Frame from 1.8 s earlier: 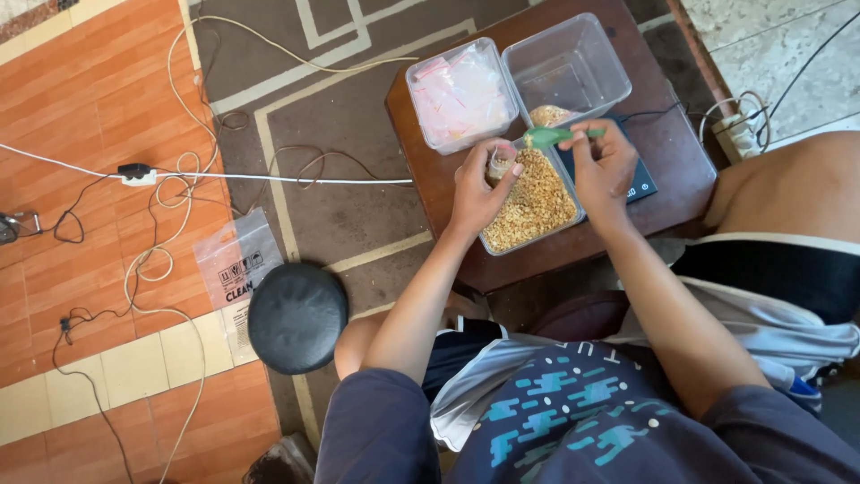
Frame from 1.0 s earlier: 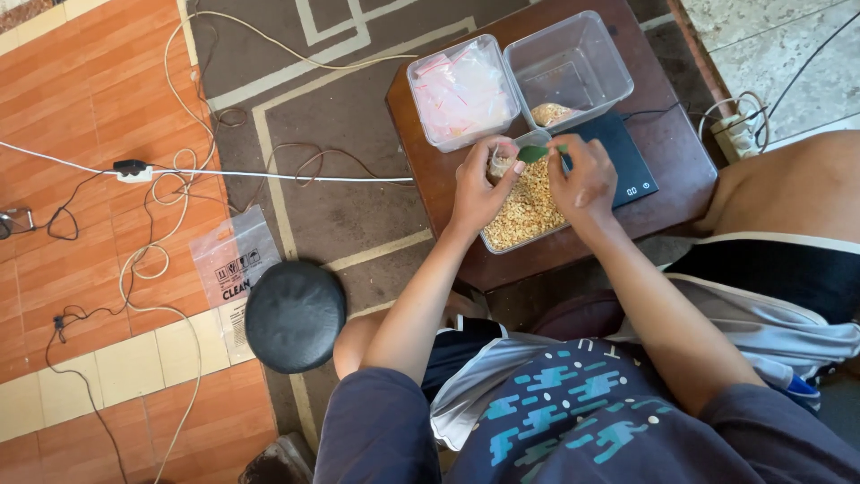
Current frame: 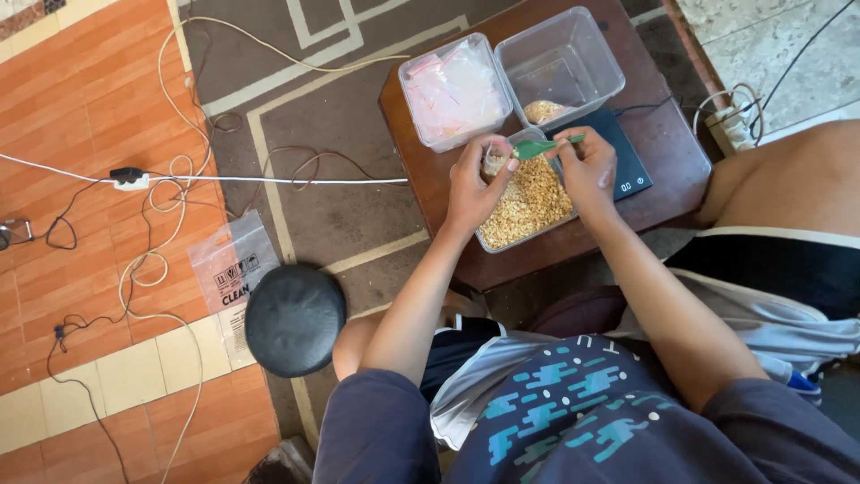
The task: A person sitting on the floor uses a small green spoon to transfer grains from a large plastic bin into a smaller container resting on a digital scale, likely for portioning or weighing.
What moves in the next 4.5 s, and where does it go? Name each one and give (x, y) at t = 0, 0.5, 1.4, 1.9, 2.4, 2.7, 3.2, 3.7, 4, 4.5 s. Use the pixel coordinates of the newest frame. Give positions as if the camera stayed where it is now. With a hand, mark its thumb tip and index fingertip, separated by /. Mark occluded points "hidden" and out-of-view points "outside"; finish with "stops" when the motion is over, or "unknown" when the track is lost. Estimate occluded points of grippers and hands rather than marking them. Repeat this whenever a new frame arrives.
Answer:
small green plastic spoon: (542, 147) (534, 128) (530, 155) (539, 149) (541, 128) (534, 129) (531, 154) (535, 154) (548, 137) (545, 123)
right hand: (563, 143)/(552, 141) (560, 122)/(550, 122) (546, 157)/(541, 156) (559, 147)/(551, 147) (569, 120)/(558, 118) (554, 122)/(544, 124) (549, 155)/(543, 152) (555, 151)/(545, 150) (572, 135)/(562, 133) (569, 119)/(565, 112)

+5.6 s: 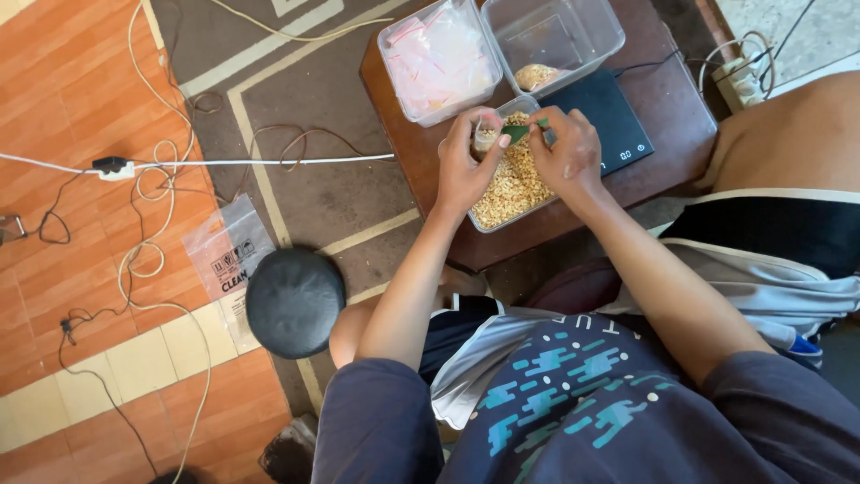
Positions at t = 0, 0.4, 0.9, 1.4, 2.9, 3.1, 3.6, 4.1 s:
small green plastic spoon: (520, 130) (538, 115) (519, 102) (516, 135) (529, 97) (518, 129) (523, 125) (544, 84)
right hand: (538, 127)/(530, 127) (561, 113)/(550, 112) (541, 104)/(535, 96) (531, 132)/(524, 131) (550, 99)/(545, 91) (537, 128)/(533, 124) (543, 122)/(534, 124) (571, 82)/(568, 75)

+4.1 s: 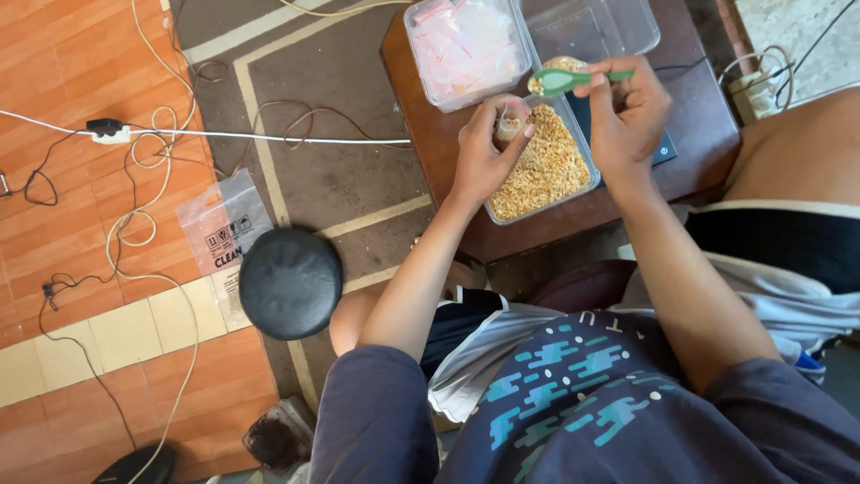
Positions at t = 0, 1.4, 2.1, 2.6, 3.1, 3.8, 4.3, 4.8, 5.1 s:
small green plastic spoon: (567, 81) hidden hidden (554, 111) (557, 96) (539, 110) (534, 121) (555, 81) (539, 87)

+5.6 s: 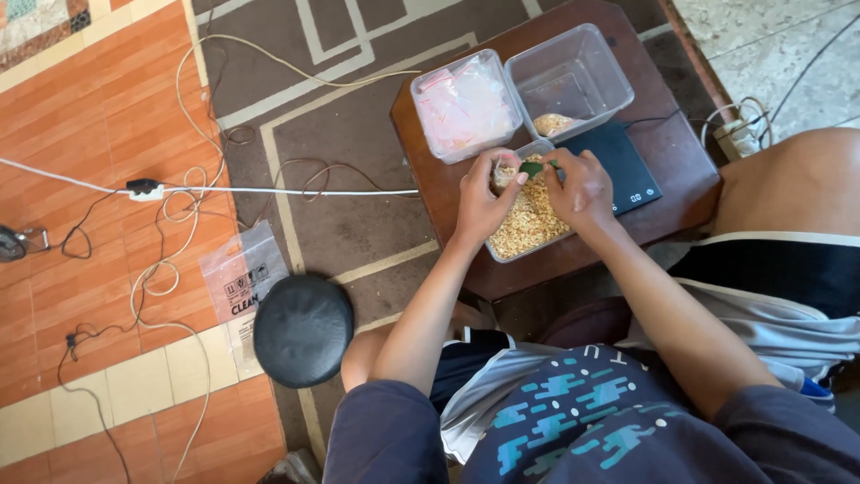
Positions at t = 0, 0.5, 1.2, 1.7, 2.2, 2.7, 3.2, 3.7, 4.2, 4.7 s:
small green plastic spoon: (535, 167) (550, 152) (531, 140) (540, 168) (541, 168) (549, 138) (549, 144) (541, 163) (555, 140) (539, 142)
right hand: (552, 166)/(543, 164) (573, 151)/(563, 149) (557, 133)/(546, 134) (556, 169)/(550, 167) (560, 163)/(552, 161) (577, 131)/(566, 131) (569, 144)/(561, 143) (559, 162)/(552, 164) (584, 137)/(570, 133) (560, 136)/(548, 137)

